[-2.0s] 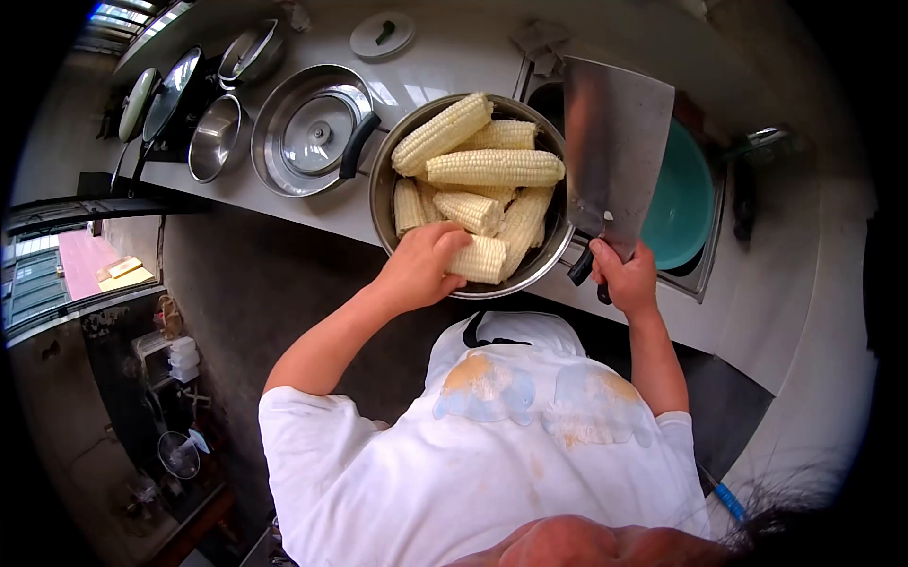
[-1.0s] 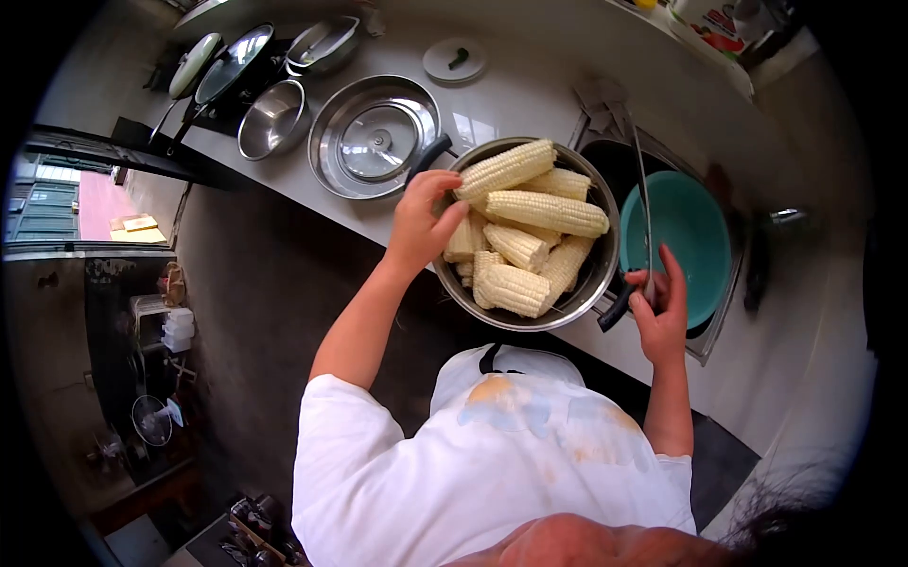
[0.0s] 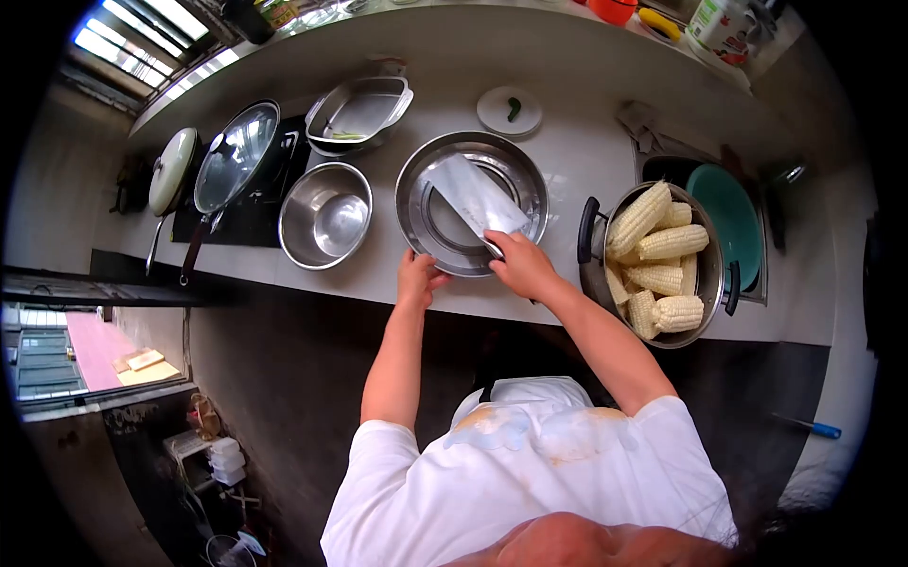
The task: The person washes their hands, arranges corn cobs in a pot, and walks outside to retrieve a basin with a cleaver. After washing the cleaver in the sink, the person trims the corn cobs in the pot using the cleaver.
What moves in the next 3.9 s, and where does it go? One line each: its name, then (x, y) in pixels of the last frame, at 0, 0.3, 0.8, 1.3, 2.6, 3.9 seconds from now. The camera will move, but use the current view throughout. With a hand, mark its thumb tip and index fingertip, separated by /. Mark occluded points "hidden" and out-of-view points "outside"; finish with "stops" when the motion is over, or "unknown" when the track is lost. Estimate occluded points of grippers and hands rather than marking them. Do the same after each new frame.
steel cleaver with dark handle: (480, 203) (449, 192) (460, 212) (463, 233) (466, 216) (467, 213)
left hand: (432, 258)/(428, 243) (418, 234)/(417, 232) (414, 246)/(413, 240) (512, 285)/(470, 277) (502, 251)/(471, 239) (660, 221)/(656, 191)
right hand: (495, 264)/(489, 233) (469, 238)/(462, 215) (645, 295)/(648, 269) (682, 300)/(683, 278) (698, 285)/(697, 267) (674, 324)/(677, 296)

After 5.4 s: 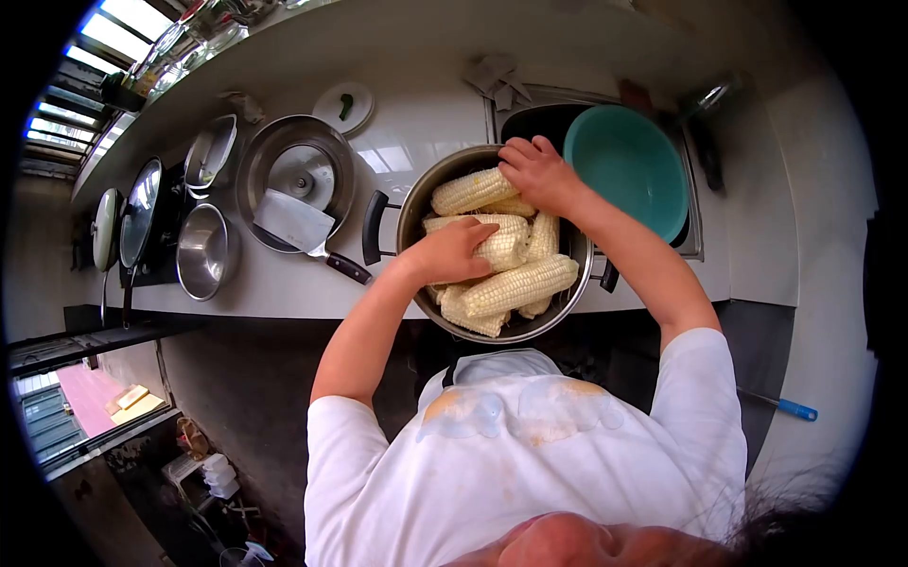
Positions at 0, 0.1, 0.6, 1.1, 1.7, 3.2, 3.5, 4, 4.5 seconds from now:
steel cleaver with dark handle: (302, 227) (302, 227) (302, 227) (302, 227) (306, 220) (313, 277) (348, 278) (391, 282) (421, 267)
thick husked corn cob: (482, 238) (485, 239) (478, 164) (366, 232) (251, 284) (345, 228) (395, 213) (444, 213) (474, 214)
left hand: (490, 269)/(494, 229) (486, 266)/(489, 225) (457, 229)/(450, 163) (313, 300)/(388, 258) (250, 321)/(271, 286) (340, 290)/(342, 252) (379, 275)/(382, 237) (439, 278)/(445, 248) (469, 296)/(473, 267)
right hand: (522, 186)/(502, 162) (520, 187)/(500, 162) (510, 155)/(498, 93) (435, 192)/(423, 149) (322, 275)/(305, 225) (406, 307)/(375, 279) (458, 298)/(435, 268) (506, 295)/(492, 271) (537, 291)/(524, 267)

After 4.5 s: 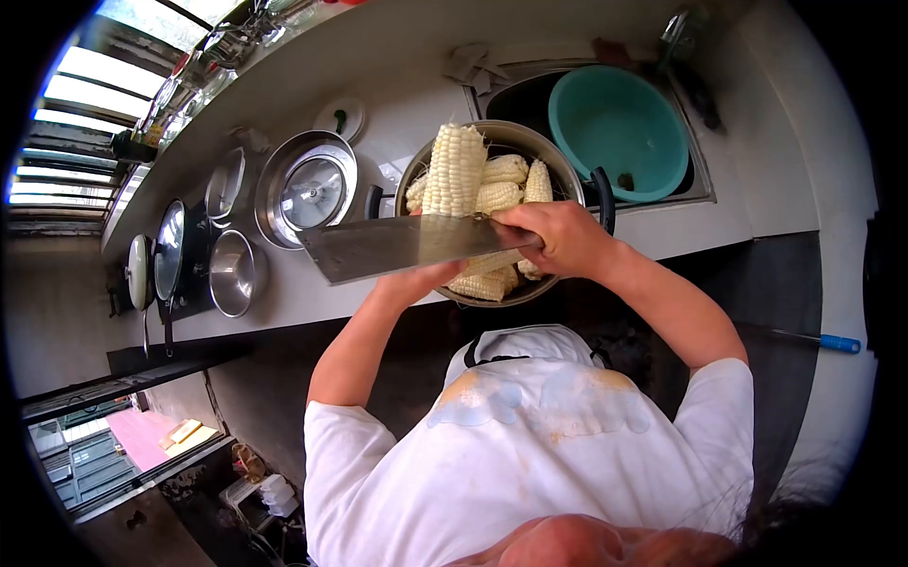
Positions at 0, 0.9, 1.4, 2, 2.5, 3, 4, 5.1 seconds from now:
steel cleaver with dark handle: (416, 244) (427, 212) (436, 153) (469, 116) (553, 104) (572, 122) (404, 252) (417, 270)
thick husked corn cob: (453, 187) (465, 182) (466, 168) (428, 193) (444, 231) (443, 232) hidden hidden
husked corn cob: (465, 172) (465, 172) (465, 172) (465, 172) (465, 172) (454, 171) (452, 183) (448, 184)
left hand: (460, 261)/(460, 234) (474, 241)/(471, 218) (476, 212)/(458, 203) (442, 214)/(425, 190) (444, 215)/(427, 184) (447, 195)/(430, 181) (420, 213)/(444, 192) (455, 226)/(443, 189)
right hand: (520, 243)/(500, 221) (527, 217)/(508, 196) (517, 204)/(513, 190) (538, 184)/(537, 168) (581, 200)/(583, 185) (591, 219)/(592, 204) (529, 266)/(503, 226) (511, 244)/(487, 215)

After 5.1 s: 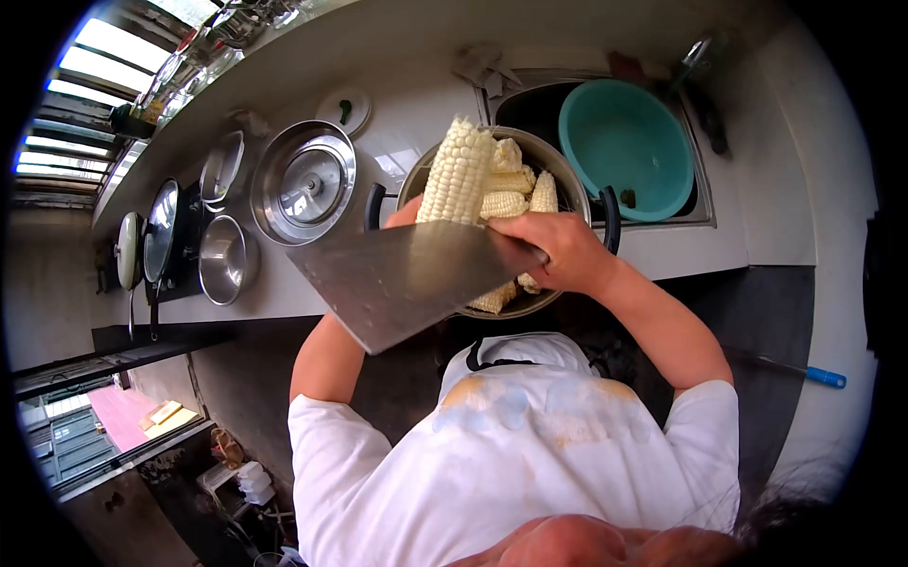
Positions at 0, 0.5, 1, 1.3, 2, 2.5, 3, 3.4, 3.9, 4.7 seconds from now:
steel cleaver with dark handle: (418, 276) (410, 237) (418, 208) (423, 199) (416, 173) (449, 197) (428, 178) (420, 167) (436, 158) (650, 124)
husked corn cob: (455, 187) (457, 181) (462, 183) (459, 180) (444, 191) (456, 183) (463, 174) (450, 196) (435, 222) (457, 175)
left hand: (463, 234)/(451, 193) (463, 232)/(452, 194) (467, 233)/(461, 203) (466, 227)/(458, 207) (457, 209)/(449, 213) (463, 224)/(458, 209) (467, 222)/(457, 203) (451, 230)/(443, 209) (444, 240)/(433, 212) (452, 180)/(449, 153)
right hand: (518, 256)/(498, 225) (521, 241)/(499, 218) (515, 234)/(501, 218) (510, 225)/(496, 210) (488, 215)/(487, 206) (505, 226)/(497, 211) (509, 217)/(501, 203) (498, 230)/(491, 217) (497, 229)/(494, 226) (632, 214)/(631, 215)

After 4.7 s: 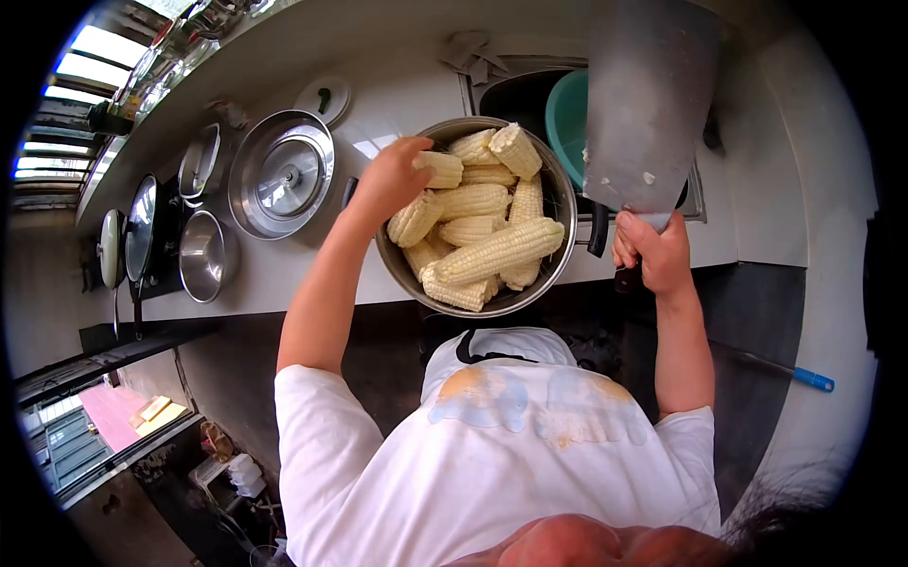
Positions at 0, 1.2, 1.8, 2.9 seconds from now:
steel cleaver with dark handle: (645, 120) (631, 143) (449, 226) (425, 293)
long husked corn cob: (499, 251) (522, 247) (482, 226) (482, 230)
left hand: (432, 173)/(429, 144) (497, 280)/(485, 227) (472, 266)/(473, 246) (463, 273)/(467, 239)
right hand: (622, 216)/(621, 216) (616, 236)/(615, 240) (535, 282)/(525, 255) (518, 290)/(508, 271)

